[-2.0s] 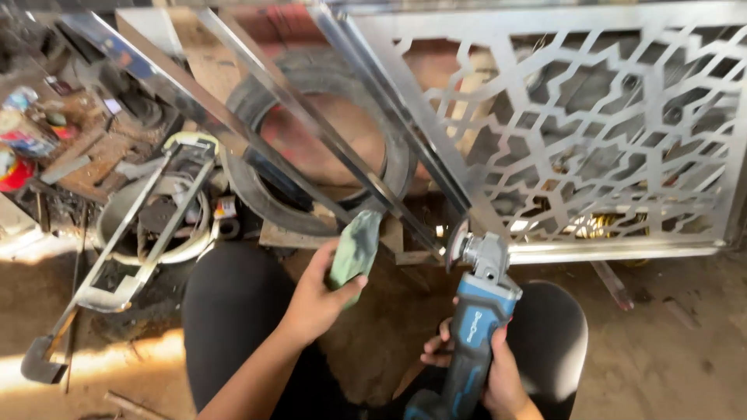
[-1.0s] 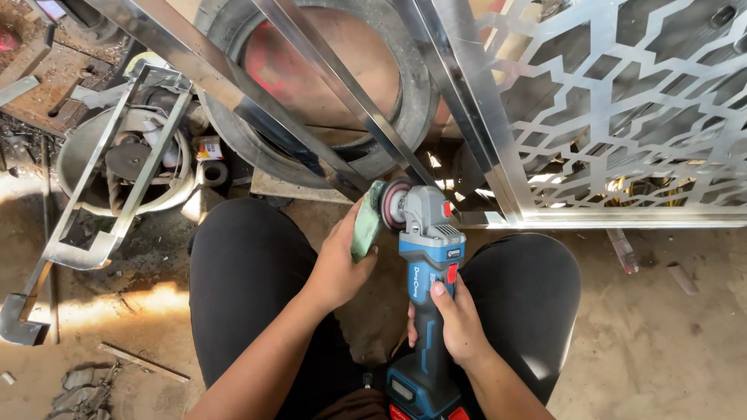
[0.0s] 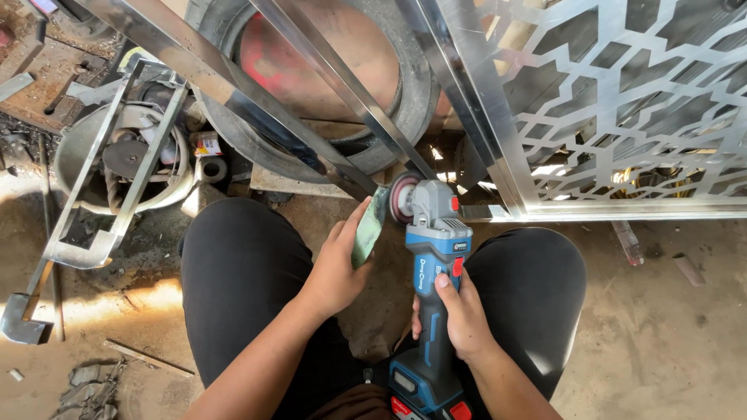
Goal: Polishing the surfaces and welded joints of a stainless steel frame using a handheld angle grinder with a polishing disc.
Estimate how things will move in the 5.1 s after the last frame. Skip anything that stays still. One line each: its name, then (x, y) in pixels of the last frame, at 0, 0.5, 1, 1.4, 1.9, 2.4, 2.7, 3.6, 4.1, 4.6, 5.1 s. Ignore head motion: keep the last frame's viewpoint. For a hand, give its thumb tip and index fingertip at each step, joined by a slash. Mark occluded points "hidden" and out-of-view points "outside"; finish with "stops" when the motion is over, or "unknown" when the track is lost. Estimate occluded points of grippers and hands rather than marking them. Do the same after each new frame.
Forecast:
blue and grey cordless angle grinder: (435, 278) (457, 274) (462, 255) (475, 250) (491, 266) (505, 285) (498, 278) (492, 279) (492, 286) (474, 311) (504, 327)
green polishing compound bar: (369, 229) (362, 260) (358, 277) (356, 286) (363, 289) stops
left hand: (371, 262)/(368, 196) (368, 326)/(370, 316) (364, 297)/(363, 291) (379, 283)/(370, 274) (439, 340)/(421, 312) (336, 177)/(283, 144) (343, 181)/(297, 145) (318, 322)/(314, 307) (332, 204)/(316, 207) (308, 157)/(295, 178) (252, 217)/(249, 205)
right hand: (437, 274)/(427, 280) (463, 270)/(445, 283) (482, 253)/(438, 277) (508, 246)/(444, 248) (531, 265)/(460, 255) (545, 285)/(475, 270) (537, 279)/(469, 271) (533, 279)/(463, 269) (531, 282)/(463, 276) (517, 304)/(446, 293) (557, 335)/(475, 305)

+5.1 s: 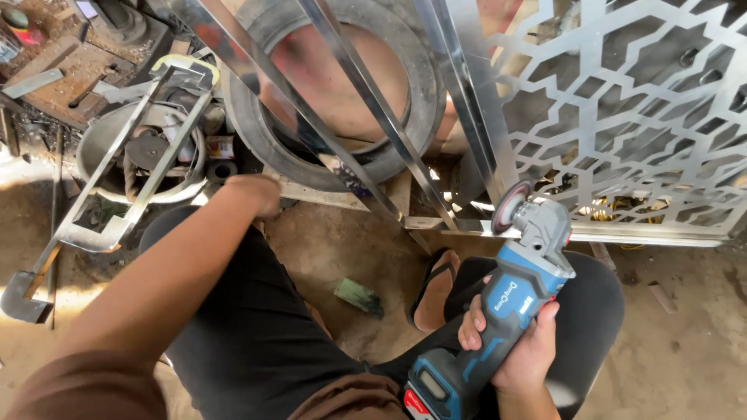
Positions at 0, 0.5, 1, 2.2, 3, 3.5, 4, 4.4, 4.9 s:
blue and grey cordless angle grinder: (509, 303) (531, 302) (541, 261) (523, 23) (482, 17) (448, 34) (496, 22) (495, 27) (476, 29)
left hand: (274, 214)/(271, 204) (216, 232)/(226, 198) (383, 262)/(361, 220) (493, 137)/(479, 112) (475, 131)/(467, 99) (469, 139)/(467, 132) (484, 133)/(476, 107) (476, 135)/(457, 109) (458, 136)/(432, 87)
right hand: (554, 306)/(482, 286) (577, 309)/(504, 280) (579, 279)/(495, 275) outside/(486, 13) outside (453, 19)/(467, 6) (490, 5)/outside (465, 19)/outside (460, 13)/outside

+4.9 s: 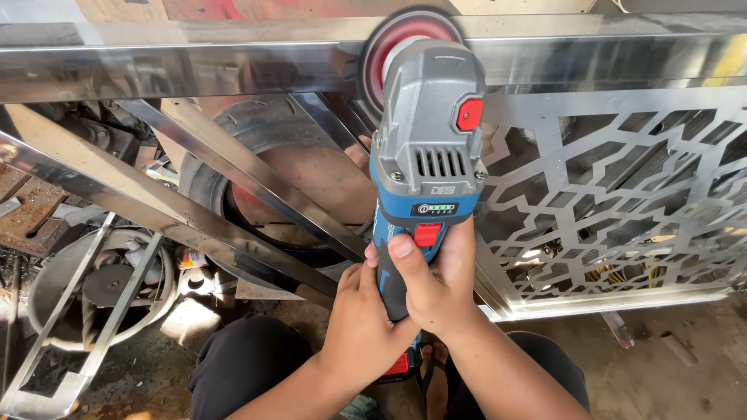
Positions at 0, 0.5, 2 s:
blue and grey cordless angle grinder: (423, 208) (422, 209) (438, 245)
left hand: (423, 303)/(387, 246) (429, 306)/(387, 245) (410, 314)/(384, 284)
right hand: (395, 238)/(410, 201) (437, 241)/(418, 190) (432, 315)/(407, 238)

